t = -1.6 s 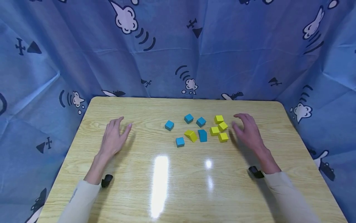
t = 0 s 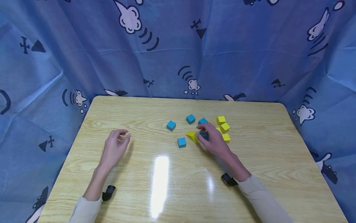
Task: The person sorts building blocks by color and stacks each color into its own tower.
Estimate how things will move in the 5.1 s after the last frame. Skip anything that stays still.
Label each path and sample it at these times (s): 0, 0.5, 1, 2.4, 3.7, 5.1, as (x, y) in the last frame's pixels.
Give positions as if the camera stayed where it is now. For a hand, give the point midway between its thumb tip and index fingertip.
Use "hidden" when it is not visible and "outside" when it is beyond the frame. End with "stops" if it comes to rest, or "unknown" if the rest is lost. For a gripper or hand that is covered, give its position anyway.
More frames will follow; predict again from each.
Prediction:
blue cube block: (182, 142) (182, 142) (181, 143) (156, 145) (143, 147) (142, 148)
left hand: (136, 133) (133, 136) (132, 138) (139, 142) (149, 148) (149, 148)
right hand: (203, 131) (190, 138) (184, 143) (162, 146) (149, 149) (173, 128)

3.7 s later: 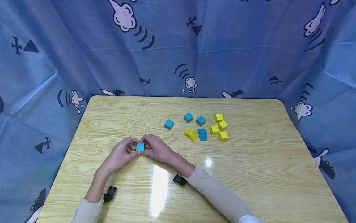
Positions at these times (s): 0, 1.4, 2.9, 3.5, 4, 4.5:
blue cube block: (169, 125) (168, 123) (160, 133) (154, 140) (149, 144) (147, 145)
right hand: (147, 148) (171, 126) (165, 133) (160, 141) (155, 146) (154, 146)

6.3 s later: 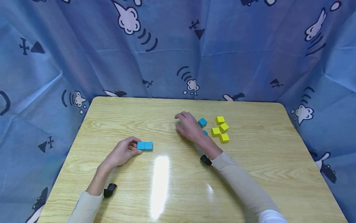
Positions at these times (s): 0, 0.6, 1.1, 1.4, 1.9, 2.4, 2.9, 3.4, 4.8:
blue cube block: (190, 119) (190, 119) (187, 120) (184, 121) (177, 124) (167, 128) (157, 133) (146, 138) (140, 143)
right hand: (181, 121) (192, 120) (193, 120) (190, 120) (182, 124) (173, 129) (163, 133) (152, 139) (147, 144)

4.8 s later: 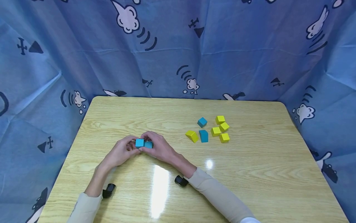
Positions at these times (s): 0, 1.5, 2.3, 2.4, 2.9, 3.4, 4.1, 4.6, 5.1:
blue cube block: (202, 122) (202, 122) (202, 122) (202, 122) (201, 122) (196, 121) (180, 125) (168, 131) (155, 138)
right hand: (146, 144) (178, 125) (202, 120) (203, 120) (205, 120) (199, 120) (186, 126) (173, 131) (162, 138)

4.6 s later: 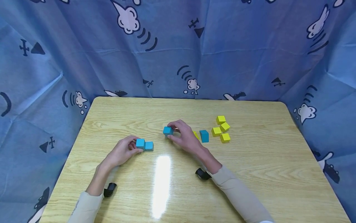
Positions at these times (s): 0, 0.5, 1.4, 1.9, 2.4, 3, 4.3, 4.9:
blue cube block: (168, 131) (156, 138) (148, 143) stops
right hand: (174, 131) (163, 138) (155, 143) (155, 143) (161, 141) (177, 135) (207, 133) (208, 135)

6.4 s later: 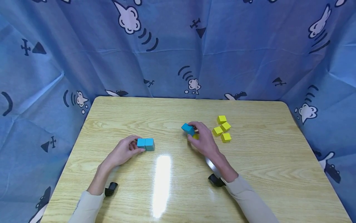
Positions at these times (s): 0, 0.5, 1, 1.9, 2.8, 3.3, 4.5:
blue triangular block: (189, 129) (175, 130) (161, 132) (146, 140) (145, 141) stops
left hand: (150, 146) (150, 146) (150, 146) (150, 146) (150, 146) (150, 146) (159, 144)
right hand: (194, 130) (182, 131) (169, 133) (152, 139) (151, 140) (152, 140) (180, 138)

